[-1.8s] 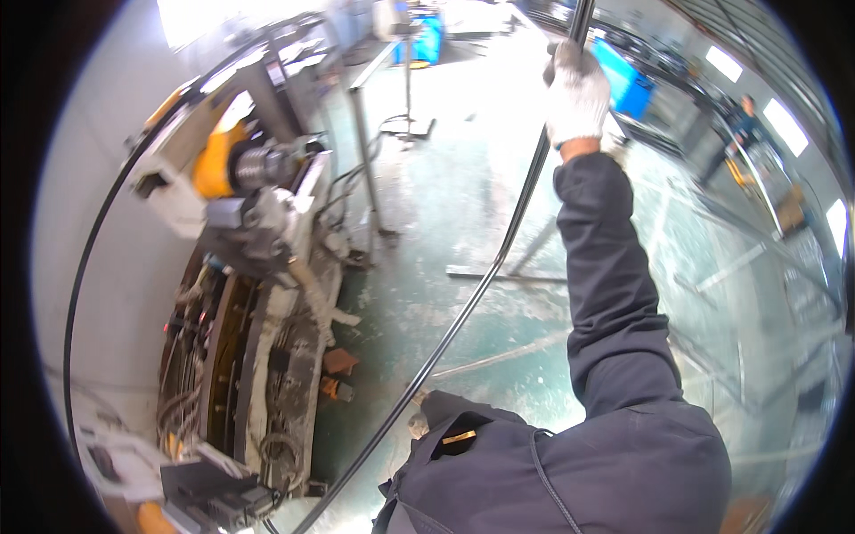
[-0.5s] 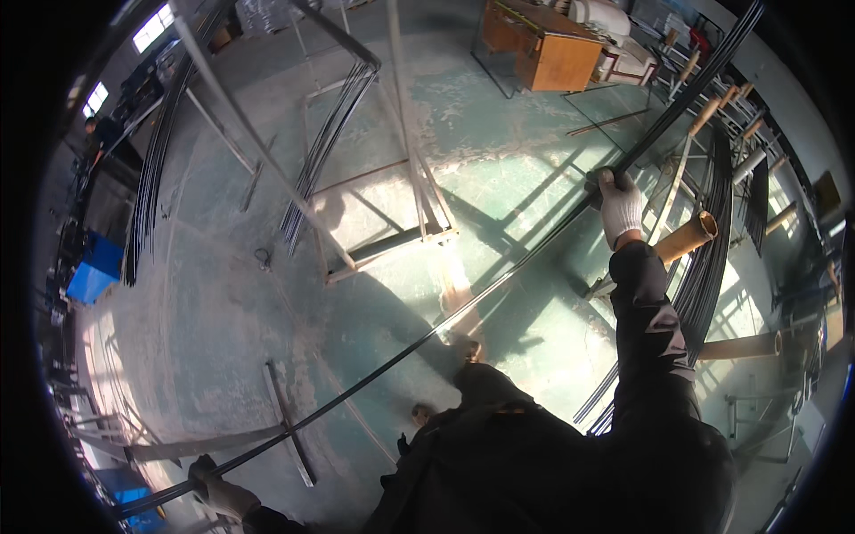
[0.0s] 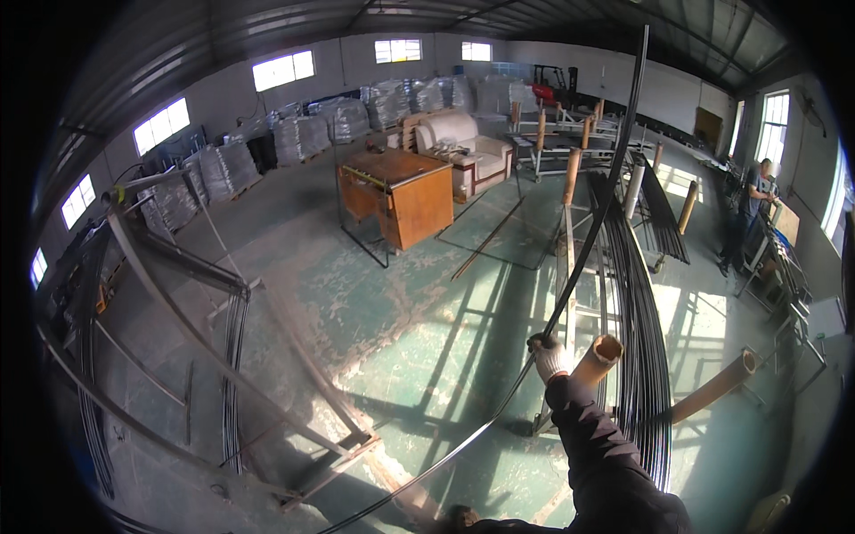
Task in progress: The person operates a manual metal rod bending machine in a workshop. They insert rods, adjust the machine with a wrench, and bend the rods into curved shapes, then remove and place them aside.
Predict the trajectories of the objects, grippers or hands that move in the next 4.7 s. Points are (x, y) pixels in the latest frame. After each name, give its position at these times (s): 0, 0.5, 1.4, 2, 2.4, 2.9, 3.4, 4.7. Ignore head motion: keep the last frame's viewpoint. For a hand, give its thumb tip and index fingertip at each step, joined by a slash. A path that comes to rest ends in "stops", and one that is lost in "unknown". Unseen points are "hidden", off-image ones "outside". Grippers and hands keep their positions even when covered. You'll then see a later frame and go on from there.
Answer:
long bent black metal rod: (461, 447) (437, 349) (355, 227) (303, 204) (287, 191) (269, 187) (257, 190) (251, 180)
long bent black metal rod: (461, 445) (436, 347) (354, 226) (303, 204) (287, 191) (269, 186) (257, 190) (251, 180)
left hand: outside/(227, 532) (271, 407)/(276, 408) (255, 244)/(256, 247) (234, 217)/(235, 220) (227, 203)/(228, 205) (218, 203)/(218, 205) (214, 203)/(214, 205) (206, 210)/(205, 211)
right hand: (536, 339)/(532, 341) (557, 249)/(553, 252) (462, 198)/(460, 201) (392, 181)/(390, 184) (359, 172)/(359, 175) (325, 165)/(325, 167) (308, 171)/(309, 174) (301, 153)/(303, 153)

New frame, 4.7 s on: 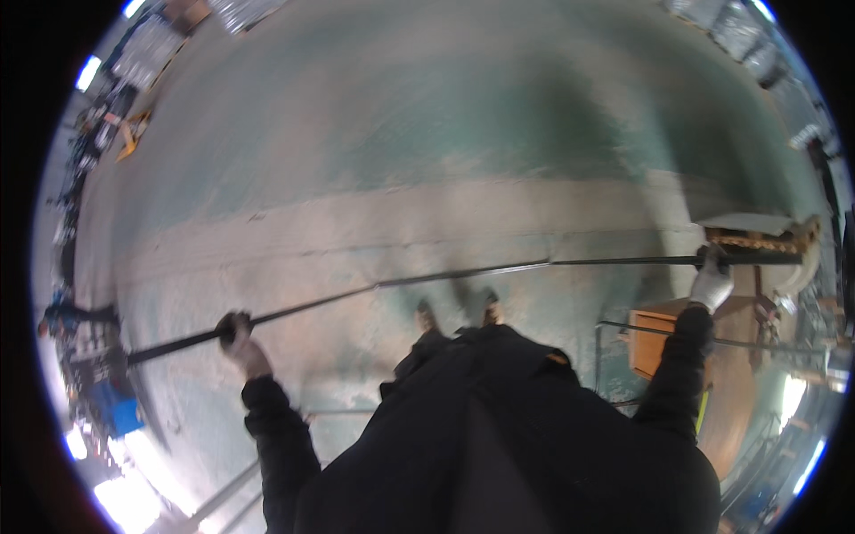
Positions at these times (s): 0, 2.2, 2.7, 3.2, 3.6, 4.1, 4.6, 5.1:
long bent black metal rod: (462, 274) (376, 340) (385, 341) (422, 311) (429, 294) (445, 291) (472, 282) (480, 273)
long bent black metal rod: (462, 272) hidden hidden hidden (463, 203) (471, 257) (453, 255) (479, 241)
left hand: (235, 319)/(231, 314) (201, 317)/(205, 313) (204, 307)/(212, 306) (200, 318)/(205, 312) (194, 320)/(200, 313) (194, 321)/(200, 312) (204, 328)/(198, 315) (214, 318)/(214, 304)

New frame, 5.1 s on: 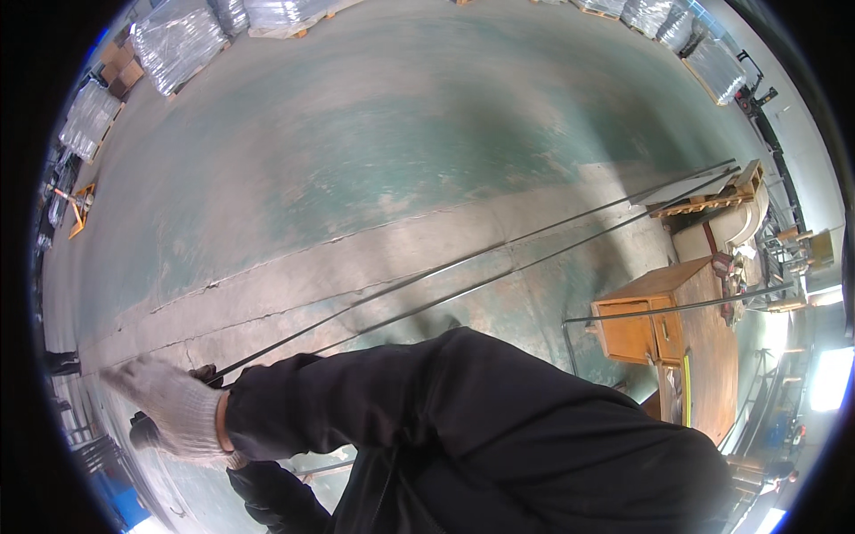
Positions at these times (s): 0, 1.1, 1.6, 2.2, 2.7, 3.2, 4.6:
long bent black metal rod: (438, 302) (512, 261) (489, 276) (476, 284) (484, 284) (508, 289) (407, 325)
long bent black metal rod: (430, 272) (506, 240) (487, 273) (475, 280) (483, 281) (508, 286) (406, 322)
left hand: (196, 393)/(193, 379) (167, 381)/(169, 365) (176, 372)/(174, 365) (167, 373)/(169, 367) (169, 377)/(167, 370) (181, 361)/(185, 363) (200, 356)/(200, 357)
right hand: (146, 428)/(115, 364) (669, 166)/(668, 165) (650, 200)/(649, 202) (650, 213)/(647, 215) (653, 215)/(649, 219) (648, 219)/(648, 222) (652, 211)/(647, 212)

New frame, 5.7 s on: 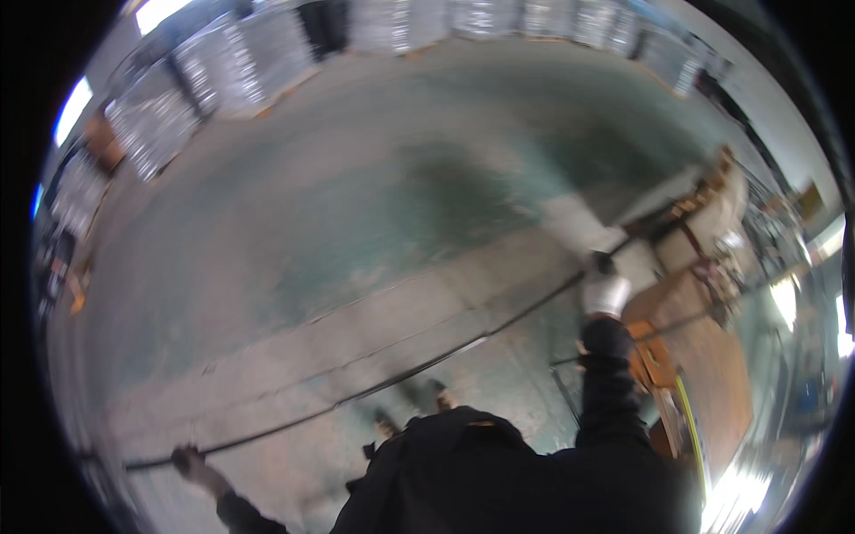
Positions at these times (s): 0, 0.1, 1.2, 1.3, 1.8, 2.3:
long bent black metal rod: (412, 372) (424, 370) (430, 364) (418, 366) (382, 464) outside
long bent black metal rod: (410, 370) (423, 367) (429, 362) (417, 364) (381, 462) outside
left hand: (182, 450)/(175, 445) (180, 447)/(178, 445) (172, 449)/(169, 445) (176, 449)/(173, 445) outside outside
right hand: (597, 263)/(599, 264) (594, 258)/(596, 258) (580, 264)/(580, 265) (570, 269)/(569, 270) (601, 212)/(594, 214) (452, 194)/(444, 187)

